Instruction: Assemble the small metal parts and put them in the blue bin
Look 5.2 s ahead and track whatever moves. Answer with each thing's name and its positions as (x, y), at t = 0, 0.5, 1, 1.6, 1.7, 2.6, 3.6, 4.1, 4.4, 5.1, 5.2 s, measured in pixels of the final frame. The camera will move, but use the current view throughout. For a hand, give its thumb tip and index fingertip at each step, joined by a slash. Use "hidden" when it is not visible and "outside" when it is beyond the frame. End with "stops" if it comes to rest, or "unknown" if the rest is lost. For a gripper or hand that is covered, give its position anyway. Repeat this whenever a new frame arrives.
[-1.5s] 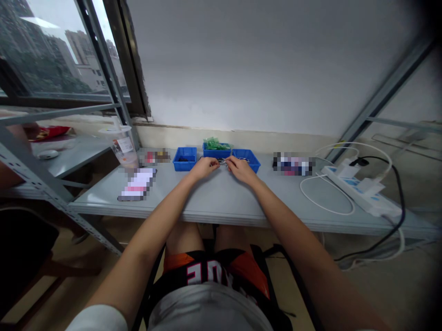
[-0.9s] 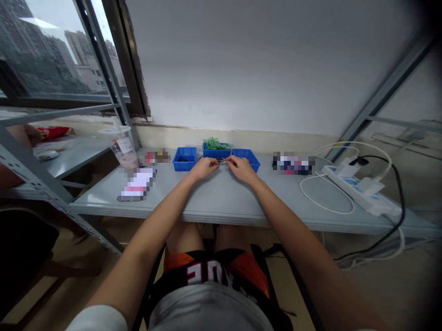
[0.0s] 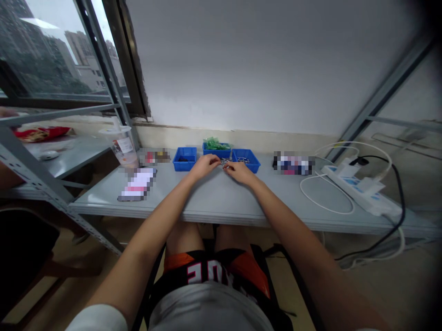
small metal pin assembly: (223, 165) (224, 162) (224, 162) (223, 162) (223, 162) (223, 162) (222, 162) (222, 162) (223, 162) (245, 157) hidden
left hand: (220, 163)/(221, 164) (219, 160)/(218, 166) (218, 158)/(216, 164) (218, 159)/(217, 164) (218, 159)/(217, 164) (218, 159)/(218, 163) (218, 160)/(217, 165) (218, 161)/(216, 166) (218, 161)/(218, 164) (215, 171)/(216, 171) (215, 171)/(215, 170)
right hand: (226, 169)/(223, 171) (228, 158)/(226, 162) (226, 162)/(226, 166) (227, 161)/(227, 167) (226, 161)/(226, 165) (227, 160)/(226, 163) (225, 167)/(224, 167) (226, 166)/(224, 167) (227, 164)/(225, 166) (249, 160)/(241, 156) (250, 160)/(242, 154)

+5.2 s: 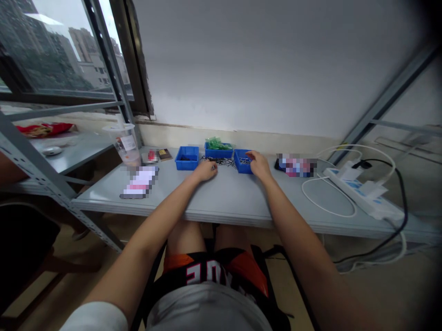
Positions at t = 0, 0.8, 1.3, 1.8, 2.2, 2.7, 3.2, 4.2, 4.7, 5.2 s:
left hand: (217, 171)/(217, 170) (212, 165)/(217, 165) (220, 162)/(223, 162) (220, 169)/(224, 166) (224, 167)/(225, 168) (224, 165)/(224, 164) stops
right hand: (252, 161)/(244, 155) (233, 166)/(227, 165) (231, 165)/(227, 167) (229, 163)/(226, 164) (229, 163)/(226, 164) (230, 164)/(227, 165) (226, 168)/(223, 172) (232, 162)/(230, 164) (232, 161)/(230, 163) (230, 169)/(227, 171)

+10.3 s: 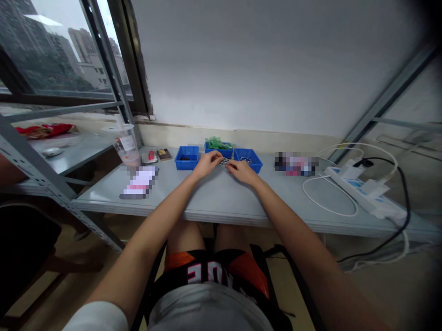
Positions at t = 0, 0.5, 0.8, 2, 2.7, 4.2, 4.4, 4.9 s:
small metal pin assembly: (225, 164) (226, 164) (225, 160) (224, 163) (226, 161) (244, 155) hidden hidden
left hand: (223, 158)/(222, 160) (226, 165)/(227, 165) (221, 164)/(221, 164) (222, 162)/(223, 163) (222, 166)/(223, 167) (216, 171)/(216, 167) (215, 169)/(214, 166) (211, 168)/(214, 169)
right hand: (227, 166)/(227, 171) (225, 167)/(225, 172) (226, 162)/(225, 162) (227, 167)/(225, 170) (229, 160)/(227, 161) (243, 154)/(242, 151) (239, 157)/(236, 155) (231, 167)/(227, 167)

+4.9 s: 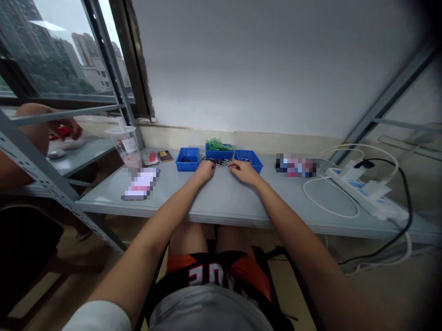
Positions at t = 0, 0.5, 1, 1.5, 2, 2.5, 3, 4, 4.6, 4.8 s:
small metal pin assembly: hidden hidden (226, 166) (227, 166) (225, 165) (223, 170) (224, 171) (224, 172) (223, 176) (222, 176)
left hand: (211, 169)/(215, 170) (219, 167)/(220, 167) (223, 170)/(223, 170) (223, 169)/(224, 170) (226, 164)/(226, 165) (224, 170)/(224, 173) (224, 170)/(223, 175) (226, 169)/(223, 173) (221, 178)/(222, 179) (222, 178)/(223, 179)
right hand: (231, 168)/(228, 169) (229, 169)/(227, 169) (229, 167)/(228, 170) (229, 165)/(228, 168) (224, 169)/(225, 172) (225, 169)/(224, 172) (223, 171)/(224, 175) (223, 180)/(223, 181) (225, 172)/(226, 180) (224, 176)/(227, 181)

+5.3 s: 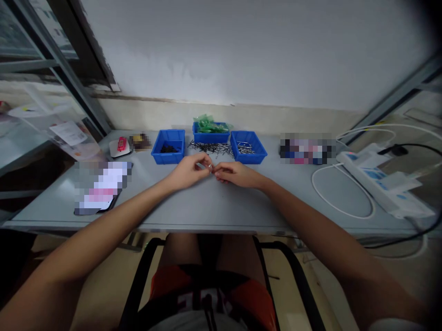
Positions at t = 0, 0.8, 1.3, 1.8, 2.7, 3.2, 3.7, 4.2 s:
small metal pin assembly: (212, 170) (213, 172) (216, 168) (215, 171) (219, 165) (219, 168) hidden hidden
left hand: (211, 170)/(212, 170) (214, 175)/(215, 174) (213, 173)/(212, 174) (212, 172)/(213, 171) (209, 166)/(208, 169) (209, 166)/(209, 169) (207, 171)/(207, 172) (208, 157)/(206, 157)
right hand: (216, 175)/(213, 177) (213, 176)/(218, 182) (218, 170)/(216, 171) (219, 175)/(217, 177) (221, 166)/(222, 174) (226, 172)/(217, 173) (258, 147)/(245, 141) (248, 147)/(239, 142)

